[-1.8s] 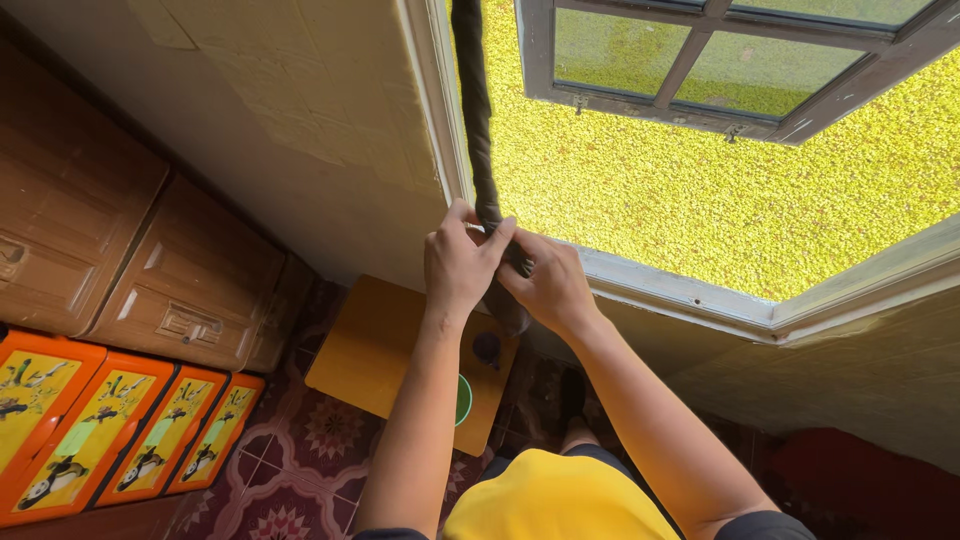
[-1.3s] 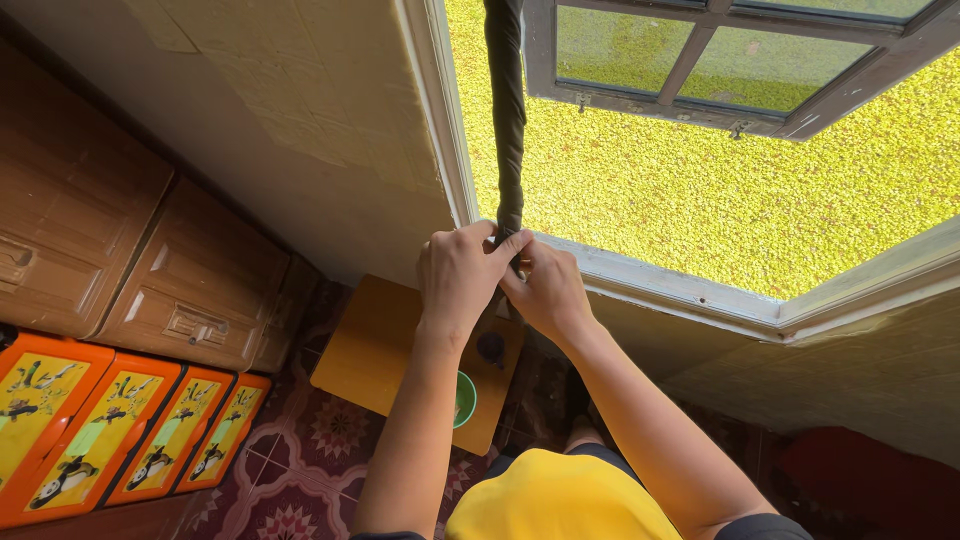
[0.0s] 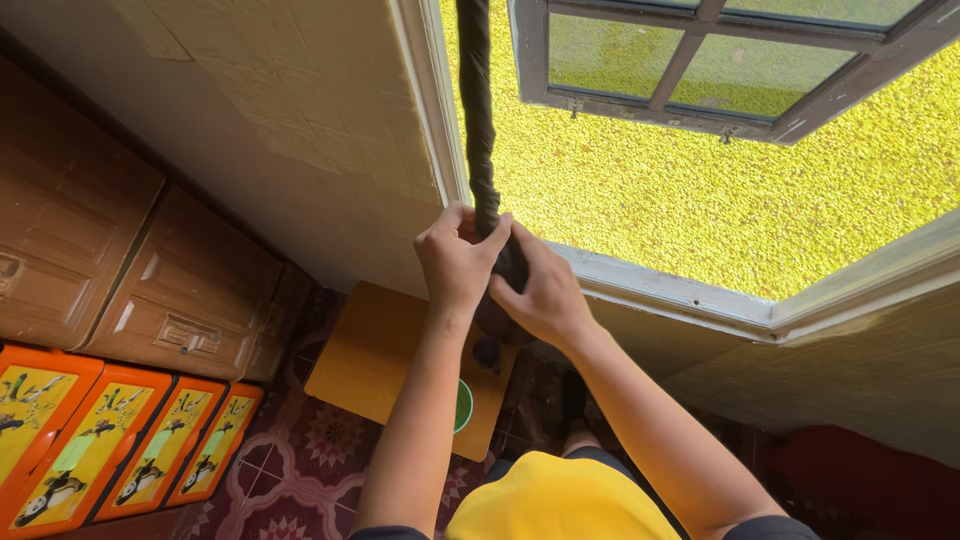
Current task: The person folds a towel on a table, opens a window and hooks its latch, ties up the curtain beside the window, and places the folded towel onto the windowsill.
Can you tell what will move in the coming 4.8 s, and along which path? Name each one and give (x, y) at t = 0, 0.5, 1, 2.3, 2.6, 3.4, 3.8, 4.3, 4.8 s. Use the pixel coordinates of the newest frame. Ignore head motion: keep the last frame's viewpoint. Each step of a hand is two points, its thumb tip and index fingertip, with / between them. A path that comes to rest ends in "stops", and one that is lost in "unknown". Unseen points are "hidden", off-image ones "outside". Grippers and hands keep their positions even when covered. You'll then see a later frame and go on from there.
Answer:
dark twisted curtain: (482, 168) (525, 204) (523, 206) (523, 187) (492, 175) (499, 178) (500, 170) (483, 159) (505, 173)
left hand: (509, 216)/(490, 222) (524, 261)/(526, 237) (536, 285)/(543, 269) (534, 270)/(538, 257) (510, 224)/(482, 231) (514, 253)/(527, 217) (538, 239)/(544, 258) (516, 204)/(503, 212) (511, 258)/(522, 224)
right hand: (500, 279)/(512, 224) (529, 267)/(525, 280) (527, 284)/(508, 296) (527, 271)/(506, 261) (505, 286)/(509, 245) (516, 272)/(504, 284) (521, 256)/(511, 267) (501, 268)/(506, 241) (507, 267)/(493, 265)

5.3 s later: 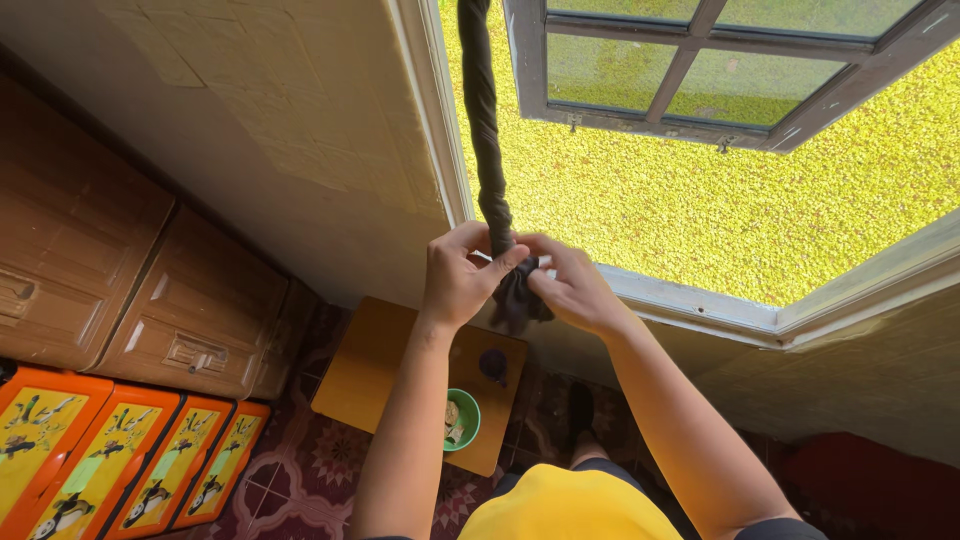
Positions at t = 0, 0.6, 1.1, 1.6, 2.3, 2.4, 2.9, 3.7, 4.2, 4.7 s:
dark twisted curtain: (492, 183) (522, 174) (501, 161) (535, 152) (461, 57) (466, 46) (475, 101) (493, 111) (492, 109) (461, 91)
left hand: (526, 251)/(511, 241) (525, 250)/(516, 229) (494, 100)/(510, 81) (475, 99)/(489, 114) (465, 115)/(456, 99) (487, 121)/(468, 118) (505, 155)/(491, 130) (411, 107)/(457, 97) (486, 124)/(473, 75) (477, 103)/(434, 83)
right hand: (537, 275)/(516, 245) (524, 226)/(520, 211) (525, 227)/(525, 202) (559, 147)/(546, 109) (465, 81)/(456, 50) (462, 67)/(464, 59) (496, 61)/(465, 38) (512, 129)/(481, 70) (512, 120)/(475, 58) (489, 81)/(499, 52)

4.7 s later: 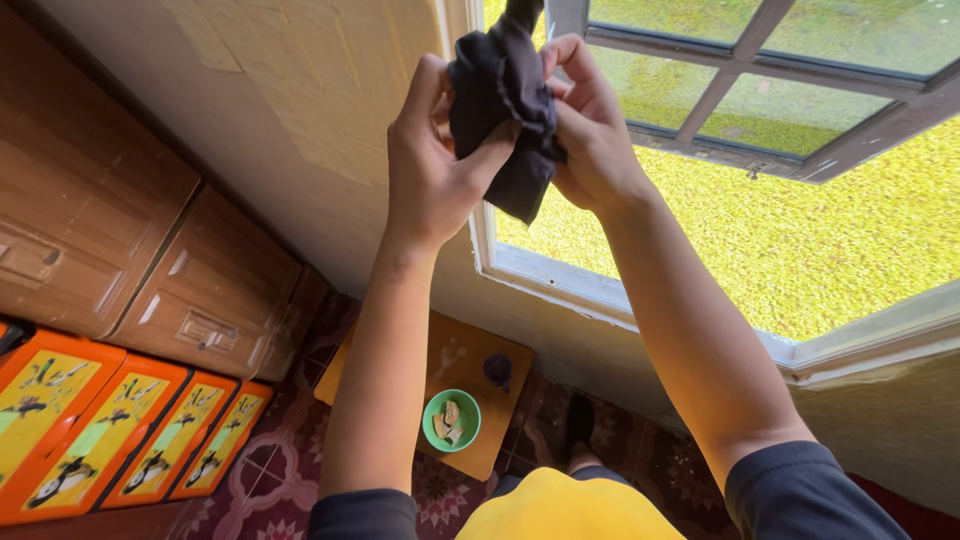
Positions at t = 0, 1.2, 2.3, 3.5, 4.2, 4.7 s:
dark twisted curtain: (504, 102) (497, 79) (509, 57) (471, 37) (412, 7) (422, 30)
left hand: (520, 116)/(480, 94) (491, 115)/(468, 83) (501, 111)/(472, 73) (515, 79)/(448, 19) (445, 25)/(397, 26) (451, 45)/(399, 35)
right hand: (532, 93)/(545, 65) (506, 107)/(528, 52) (496, 106)/(532, 30) (517, 103)/(503, 73) outside outside/(526, 6)

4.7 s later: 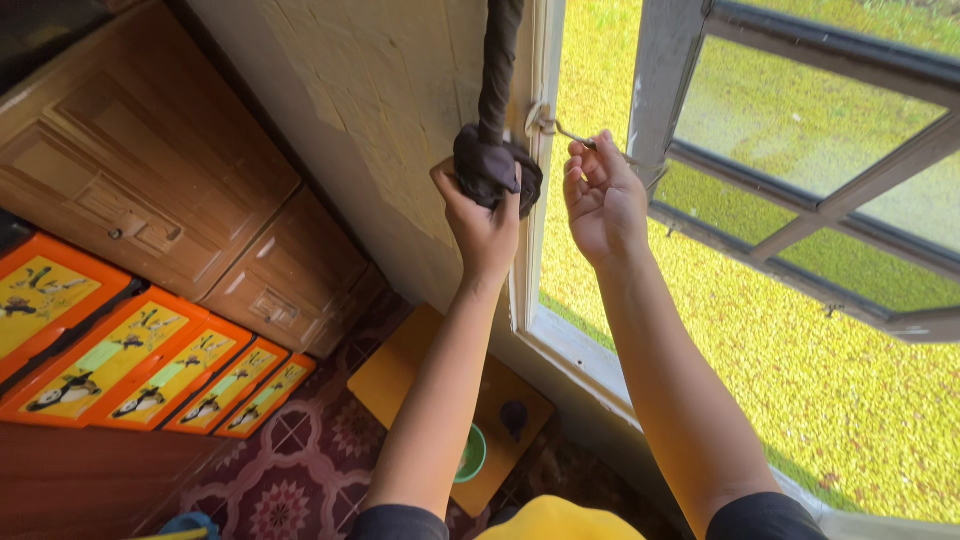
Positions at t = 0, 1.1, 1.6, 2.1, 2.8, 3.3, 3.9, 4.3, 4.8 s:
dark twisted curtain: (494, 153) (489, 185) (500, 228) (506, 225) (508, 214) (503, 216) (479, 214) (479, 214) hidden
metal window hook latch: (591, 145) (534, 175) (534, 175) (534, 175) (534, 175) (534, 175) (534, 175) hidden hidden
left hand: (514, 173)/(470, 157) (486, 235)/(468, 187) (483, 285)/(491, 237) (495, 269)/(487, 232) (481, 259)/(476, 238) (464, 278)/(465, 243) (455, 304)/(439, 269) (443, 342)/(446, 329) (387, 438)/(388, 423)
right hand: (608, 138)/(597, 147) (520, 254)/(517, 244) (517, 264)/(511, 261) (514, 271)/(509, 263) (505, 272)/(513, 254) (499, 295)/(521, 257) (491, 307)/(512, 265) (488, 321)/(493, 303) (471, 375)/(465, 375)

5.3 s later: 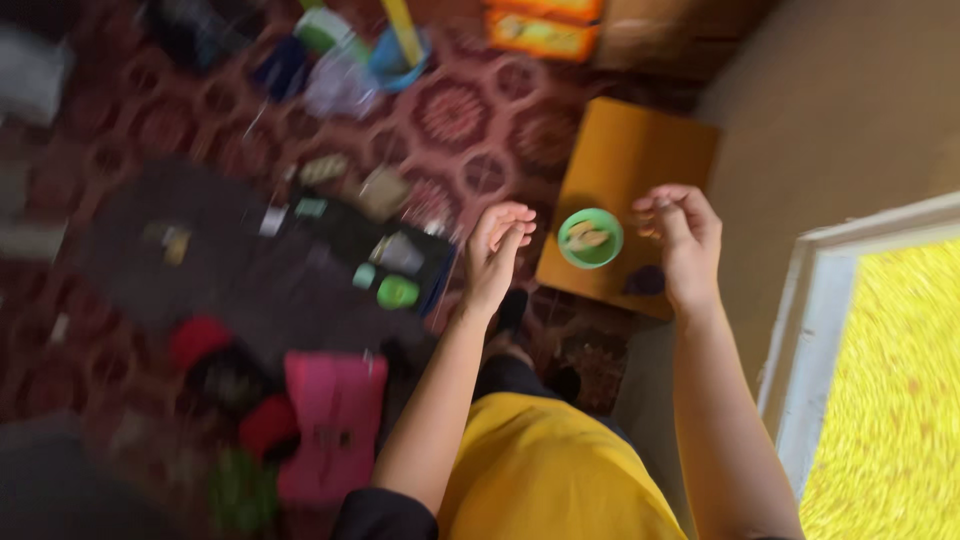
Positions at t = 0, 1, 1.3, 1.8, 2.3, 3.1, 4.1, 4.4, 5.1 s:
left hand: (517, 225)/(522, 212) (135, 501)/(133, 488) (56, 537)/(52, 526) outside outside outside outside outside outside
right hand: (663, 197)/(654, 193) (195, 351)/(196, 350) (111, 374)/(114, 374) outside outside outside outside outside outside

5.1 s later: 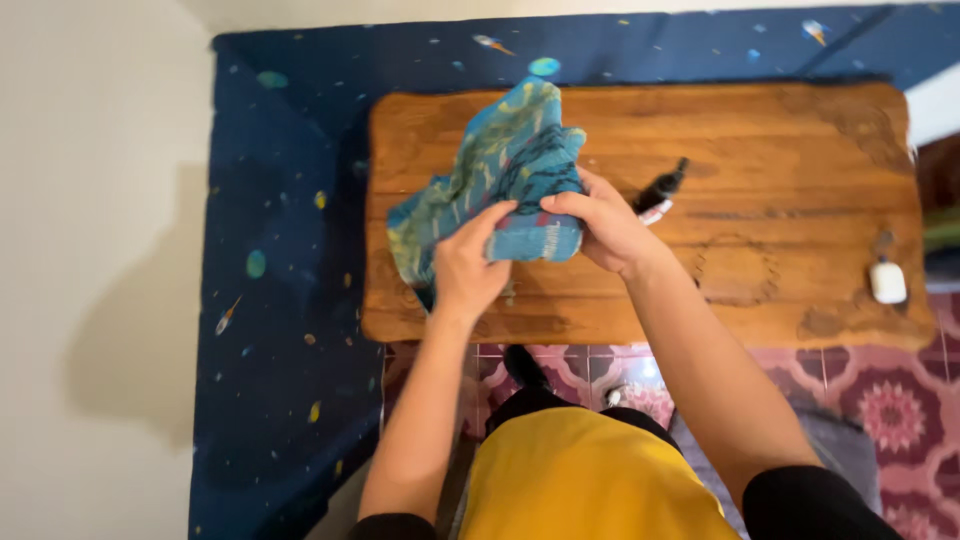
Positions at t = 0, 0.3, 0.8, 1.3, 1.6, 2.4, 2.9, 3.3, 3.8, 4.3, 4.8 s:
blue patterned towel: (495, 183) (614, 271) (938, 535) outside outside outside outside outside outside outside outside
left hand: (505, 241)/(508, 197) (611, 259)/(633, 214) outside outside outside outside outside outside outside outside outside
right hand: (547, 200)/(533, 171) (721, 223)/(680, 215) outside outside outside outside outside outside outside outside outside

